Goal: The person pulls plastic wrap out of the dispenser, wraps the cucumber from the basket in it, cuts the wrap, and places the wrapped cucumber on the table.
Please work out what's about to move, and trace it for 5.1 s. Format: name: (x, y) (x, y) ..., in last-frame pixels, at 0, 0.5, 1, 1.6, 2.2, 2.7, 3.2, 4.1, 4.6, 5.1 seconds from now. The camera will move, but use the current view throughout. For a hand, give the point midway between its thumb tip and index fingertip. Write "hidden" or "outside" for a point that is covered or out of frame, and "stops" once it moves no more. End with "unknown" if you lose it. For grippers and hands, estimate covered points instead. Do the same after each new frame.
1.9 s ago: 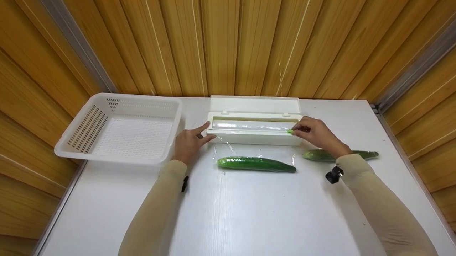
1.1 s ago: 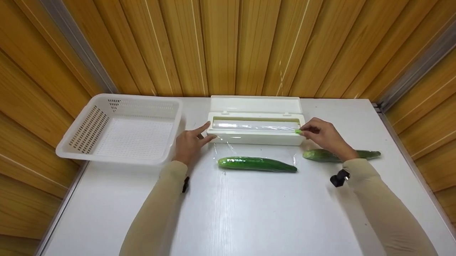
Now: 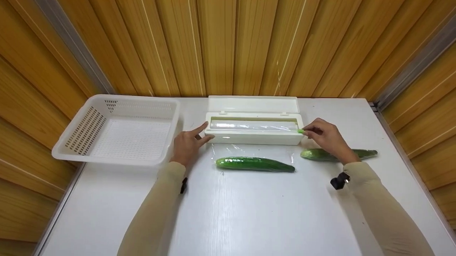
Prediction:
left hand: (215, 132) (214, 132) (214, 132) (214, 132) (215, 131) (218, 136) (216, 137) (215, 142) (213, 147) (214, 157)
right hand: (309, 135) (306, 134) (299, 138) (298, 147) (298, 147) (298, 145) (298, 144) (300, 148) (304, 156) (306, 168)

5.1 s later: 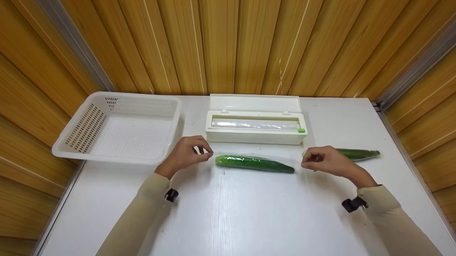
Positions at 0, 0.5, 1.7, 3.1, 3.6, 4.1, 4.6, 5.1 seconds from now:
left hand: (215, 157) (213, 166) (215, 171) (217, 164) (221, 156) (221, 158) stops
right hand: (307, 168) (307, 180) (300, 180) (295, 173) (294, 164) (292, 165) (291, 163) (292, 167)

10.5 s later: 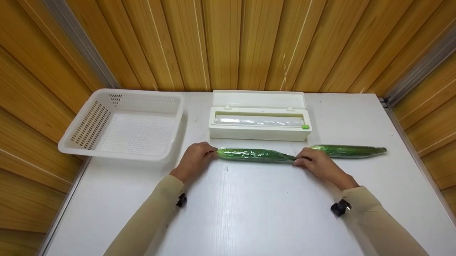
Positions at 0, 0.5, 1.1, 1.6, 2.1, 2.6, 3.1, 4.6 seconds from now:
green cucumber: (256, 155) (255, 157) (256, 157) (256, 159) (256, 157) (257, 159) (260, 162) (285, 166)
sheet of clear plastic wrap: (256, 155) (255, 157) (256, 157) (256, 159) (256, 157) (257, 159) (260, 162) (285, 166)
left hand: (221, 155) (220, 156) (220, 155) (220, 157) (221, 158) (224, 163) (228, 165) (252, 168)
right hand: (298, 165) (299, 162) (299, 162) (299, 165) (297, 157) (300, 163) (303, 166) (328, 171)

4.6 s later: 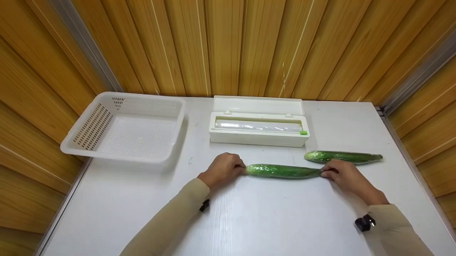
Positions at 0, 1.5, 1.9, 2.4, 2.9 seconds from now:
green cucumber: (283, 171) (320, 172) (327, 173) (336, 172) (344, 171)
sheet of clear plastic wrap: (283, 171) (320, 172) (327, 173) (336, 172) (344, 171)
left hand: (250, 172) (287, 175) (295, 176) (303, 174) (310, 173)
right hand: (325, 176) (363, 178) (372, 178) (380, 177) (387, 175)

